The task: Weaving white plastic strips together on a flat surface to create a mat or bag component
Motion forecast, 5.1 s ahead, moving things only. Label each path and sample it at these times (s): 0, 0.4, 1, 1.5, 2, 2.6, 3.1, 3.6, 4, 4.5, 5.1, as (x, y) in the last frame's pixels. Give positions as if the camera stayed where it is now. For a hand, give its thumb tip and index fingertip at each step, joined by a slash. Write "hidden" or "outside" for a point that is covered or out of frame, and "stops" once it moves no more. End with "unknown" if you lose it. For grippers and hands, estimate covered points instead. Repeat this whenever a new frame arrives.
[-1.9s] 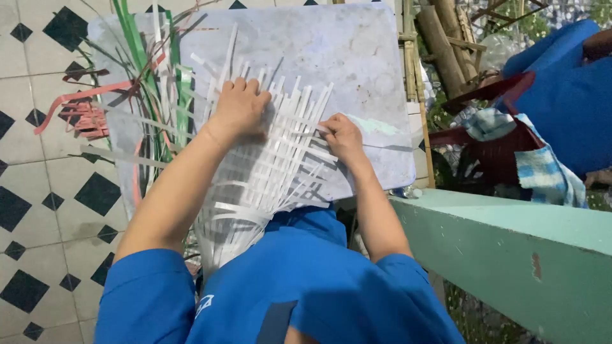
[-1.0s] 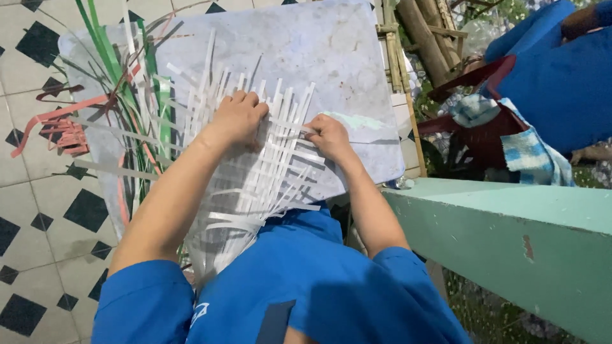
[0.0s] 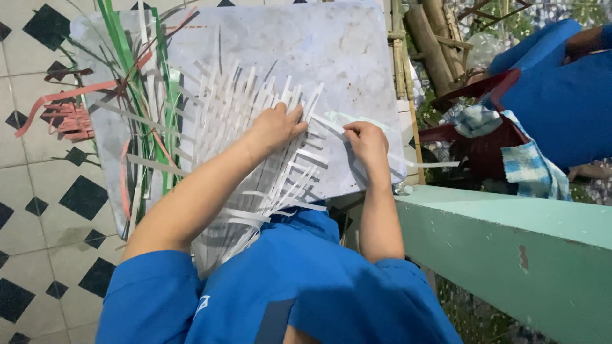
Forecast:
long white plastic strip: (365, 146) (343, 133) (337, 133) (337, 135) (335, 142) (340, 136) stops
left hand: (279, 137)/(304, 125) (275, 132)/(296, 120) (278, 131)/(294, 120) (273, 139)/(294, 120) (285, 152)/(293, 117) (278, 153)/(292, 120) (279, 151)/(295, 121) (279, 152)/(294, 119) (277, 152)/(289, 121) stops
right hand: (346, 132)/(344, 128) (328, 129)/(324, 121) (319, 128)/(315, 115) (324, 132)/(317, 126) stops

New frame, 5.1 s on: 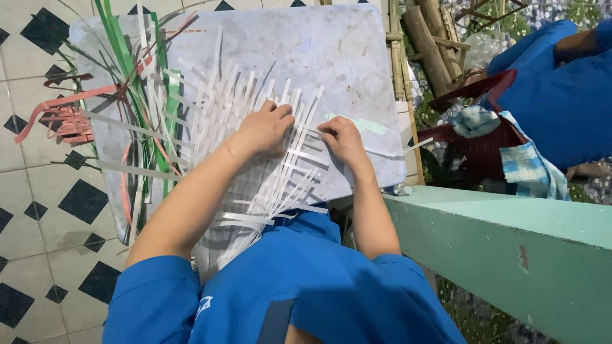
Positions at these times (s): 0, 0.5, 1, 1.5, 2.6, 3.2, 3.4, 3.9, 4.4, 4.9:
left hand: (279, 154)/(290, 124) (279, 155)/(289, 122) (279, 155)/(285, 121) (279, 155)/(284, 122) (280, 154)/(292, 117) (281, 153)/(288, 118) (280, 152)/(291, 116) (279, 154)/(288, 117) (282, 154)/(290, 114) (284, 112)/(288, 93)
right hand: (322, 136)/(318, 128) (324, 135)/(318, 130) (321, 134)/(316, 127) (321, 133)/(315, 125) (319, 133)/(314, 127) (319, 133)/(315, 128) (319, 133)/(316, 128) (317, 131)/(313, 124) (318, 132)/(305, 128) (312, 128)/(296, 122)

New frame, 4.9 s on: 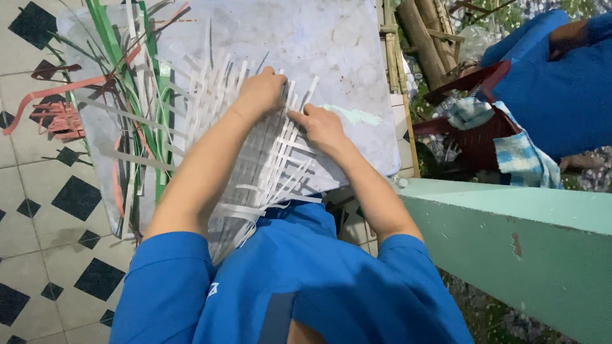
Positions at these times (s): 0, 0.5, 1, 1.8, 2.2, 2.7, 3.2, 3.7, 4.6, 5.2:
left hand: (277, 104)/(281, 84) (282, 94)/(283, 82) (286, 83)/(286, 76) (290, 85)/(288, 80) (279, 82)/(290, 78) (276, 106)/(277, 103) (276, 103)/(281, 98) (272, 104)/(282, 97) (273, 106)/(278, 105) (267, 109)/(274, 96)
right hand: (305, 119)/(289, 113) (303, 118)/(288, 107) (301, 120)/(290, 110) (318, 139)/(287, 109) (316, 123)/(284, 112) (306, 118)/(285, 115) (304, 120)/(291, 105) (302, 117)/(289, 103) (304, 117)/(287, 112) (296, 113)/(285, 110)

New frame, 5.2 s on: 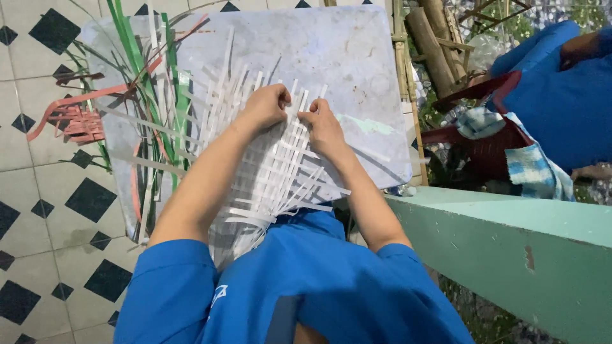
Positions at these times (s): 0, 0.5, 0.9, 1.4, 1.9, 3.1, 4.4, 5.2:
long white plastic strip: (344, 142) (345, 138) (350, 128) (343, 141) (340, 145) stops
left hand: (280, 116)/(287, 104) (282, 116)/(290, 109) (282, 117)/(287, 110) (289, 87)/(290, 84) (288, 75)/(294, 71) (294, 75)/(296, 62) (296, 82)/(303, 68) (292, 91)/(298, 82)

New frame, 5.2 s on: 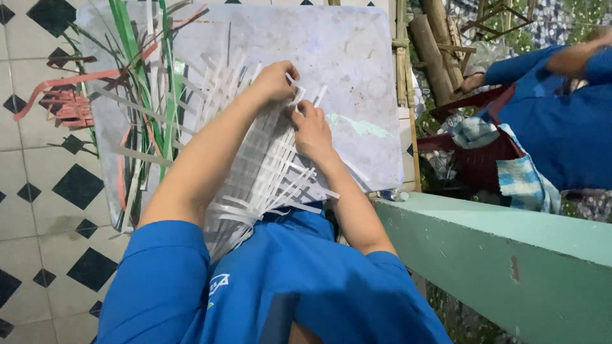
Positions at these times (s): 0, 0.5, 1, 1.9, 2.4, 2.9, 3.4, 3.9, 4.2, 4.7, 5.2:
long white plastic strip: (332, 148) (332, 146) (339, 136) (340, 132) (340, 135) (343, 141) (338, 138) (339, 139) (338, 138) (338, 139) (349, 136)
left hand: (289, 90)/(296, 82) (283, 108)/(290, 96) (282, 109)/(286, 101) (281, 108)/(286, 101) (275, 107)/(287, 98) (274, 105)/(286, 99) (278, 103)/(283, 100) (277, 102)/(282, 100) (274, 106)/(279, 103) (282, 110)/(290, 102) (280, 104)/(286, 100)
right hand: (303, 130)/(293, 114) (304, 124)/(293, 114) (306, 117)/(303, 108) (325, 126)/(314, 120) (322, 131)/(317, 124) (328, 138)/(319, 129) (287, 140)/(284, 123) (287, 138)/(288, 124) (287, 139)/(286, 119) (287, 138)/(285, 118) (343, 137)/(344, 127)

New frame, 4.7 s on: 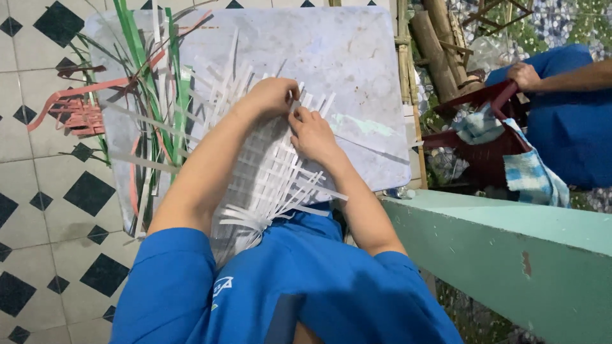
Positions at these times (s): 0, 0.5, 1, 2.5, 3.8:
long white plastic strip: (344, 138) (355, 135) (354, 139) (350, 131) (350, 127)
left hand: (287, 110)/(295, 103) (286, 105)/(292, 100) (287, 105)/(295, 94) (287, 101)/(296, 91) (277, 100)/(282, 97)
right hand: (293, 139)/(291, 119) (349, 136)/(350, 126) (345, 136)/(341, 128) (311, 123)/(306, 119) (288, 106)/(288, 101)

